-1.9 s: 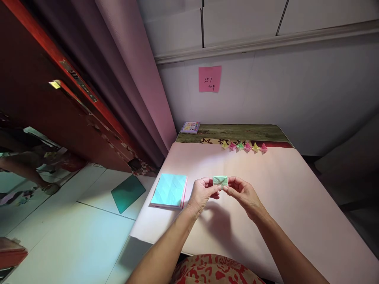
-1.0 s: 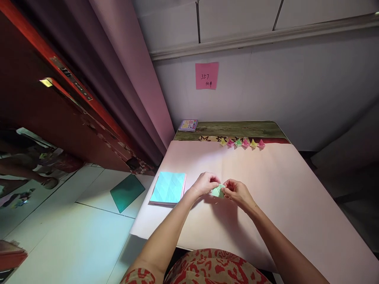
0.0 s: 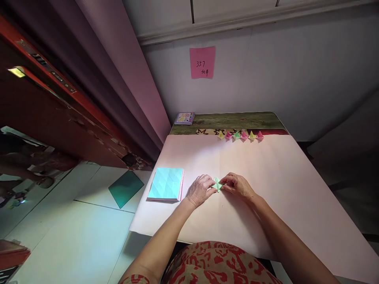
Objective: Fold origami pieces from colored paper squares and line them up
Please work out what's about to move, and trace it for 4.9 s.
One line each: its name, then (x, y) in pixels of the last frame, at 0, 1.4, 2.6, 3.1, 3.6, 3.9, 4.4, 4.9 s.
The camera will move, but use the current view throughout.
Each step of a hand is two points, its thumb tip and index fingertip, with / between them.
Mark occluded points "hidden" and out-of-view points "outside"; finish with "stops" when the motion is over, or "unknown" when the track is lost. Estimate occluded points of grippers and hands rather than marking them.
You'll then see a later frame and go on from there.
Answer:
left hand: (217, 190)/(216, 186) (214, 186)/(213, 184) (212, 182)/(213, 187) (214, 184)/(217, 181) (214, 181)/(214, 183) (213, 182)/(213, 180) stops

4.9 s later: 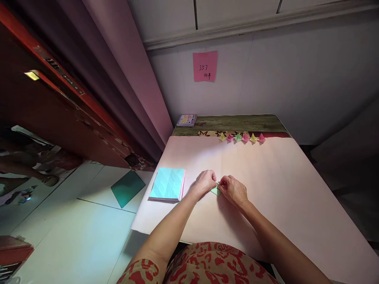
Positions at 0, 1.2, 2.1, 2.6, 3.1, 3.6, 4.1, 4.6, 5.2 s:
light green origami piece: (216, 189) (217, 182) (224, 193) (226, 187) (226, 187) (218, 181) (219, 185) (224, 189) (213, 183)
left hand: (213, 186)/(215, 182) (218, 183)/(212, 177) (225, 185)/(224, 193) (229, 190)/(227, 190) (231, 192)/(228, 177) (225, 185)/(220, 181) (220, 178)/(218, 184) (224, 180)/(222, 180) (207, 181)/(205, 185)
right hand: (221, 186)/(222, 186) (222, 181)/(224, 184) (226, 184)/(227, 189) (227, 181)/(230, 187) (224, 185)/(222, 185) (222, 185)/(222, 186) (224, 184)/(225, 190) (224, 185)/(226, 191) (234, 182)/(234, 186)

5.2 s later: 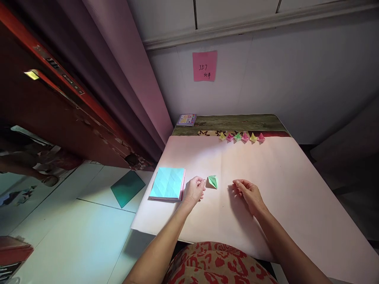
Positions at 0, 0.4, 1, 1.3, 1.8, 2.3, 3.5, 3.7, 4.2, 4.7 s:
light green origami piece: (213, 182) (213, 182) (216, 183) (216, 184) (214, 180) (213, 181) (216, 190) (217, 190) (222, 179) (219, 177)
left hand: (207, 180)/(205, 184) (208, 177)/(208, 175) (212, 186)/(216, 184) (214, 185)/(217, 188) (218, 186)/(217, 178) (211, 178)/(211, 177) (217, 181)/(215, 186) (216, 180)/(215, 182) (218, 182)/(219, 182) (218, 181)/(215, 178)
right hand: (234, 181)/(233, 185) (217, 187)/(220, 185) (219, 184)/(219, 185) (218, 185)/(217, 185) (222, 185)/(219, 185) (217, 183)/(219, 182) (217, 186)/(216, 185) (217, 184)/(219, 186) (224, 177)/(224, 179) (222, 181)/(224, 183)

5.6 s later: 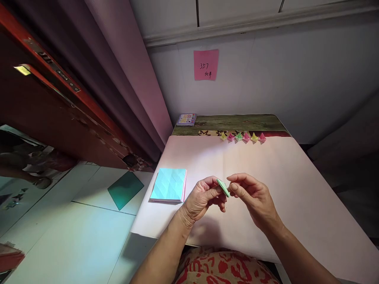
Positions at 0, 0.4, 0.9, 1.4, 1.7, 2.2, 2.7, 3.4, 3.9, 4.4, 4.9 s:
left hand: (224, 188)/(223, 190) (227, 187)/(224, 191) (228, 190)/(223, 177) (225, 189)/(220, 194) (222, 180)/(219, 186) (226, 181)/(219, 182) (231, 192)/(226, 190) (230, 187)/(224, 177) (230, 189)/(225, 181) (224, 186)/(227, 186) (220, 195)/(220, 182)
right hand: (231, 186)/(228, 182) (228, 187)/(230, 191) (223, 189)/(223, 190) (226, 182)/(228, 189) (225, 187)/(228, 194) (229, 192)/(227, 187) (231, 191)/(230, 189) (229, 187)/(231, 183) (230, 191)/(227, 180) (230, 186)/(227, 184) (227, 193)/(223, 185)

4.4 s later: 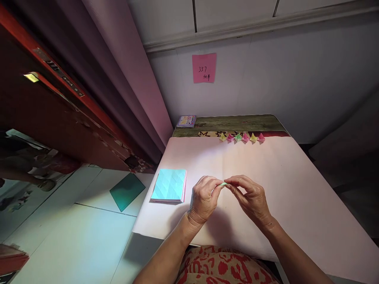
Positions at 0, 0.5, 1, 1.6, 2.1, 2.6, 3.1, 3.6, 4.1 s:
light green origami piece: (224, 184) (217, 186) (205, 188) (210, 200) (211, 199) (213, 199) (216, 198) stops
left hand: (222, 185)/(225, 185) (219, 194)/(219, 181) (200, 189)/(203, 179) (204, 201)/(205, 194) (207, 198)/(208, 199) (207, 198)/(209, 199) (207, 197)/(208, 198) (216, 201)/(219, 198) (213, 199)/(215, 199)
right hand: (228, 185)/(225, 183) (226, 192)/(222, 185) (234, 196)/(231, 193) (231, 199)/(230, 196) (215, 195)/(213, 195) (218, 195)/(217, 196) (228, 197)/(225, 196) stops

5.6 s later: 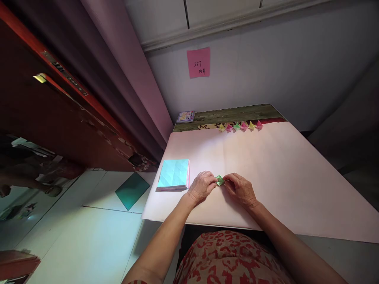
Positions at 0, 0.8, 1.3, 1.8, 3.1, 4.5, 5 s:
light green origami piece: (220, 181) (220, 180) (218, 178) (225, 161) (212, 127) stops
left hand: (217, 184)/(218, 183) (217, 183)/(217, 183) (210, 176)/(215, 170) (205, 172)/(208, 168) (205, 171)/(209, 167) (205, 170)/(209, 169) (209, 172)/(211, 172)
right hand: (228, 182)/(224, 181) (226, 182)/(225, 180) (227, 181)/(225, 180) (233, 165)/(231, 166) (218, 132)/(218, 133) (215, 140)/(215, 143) (226, 173)/(226, 177)

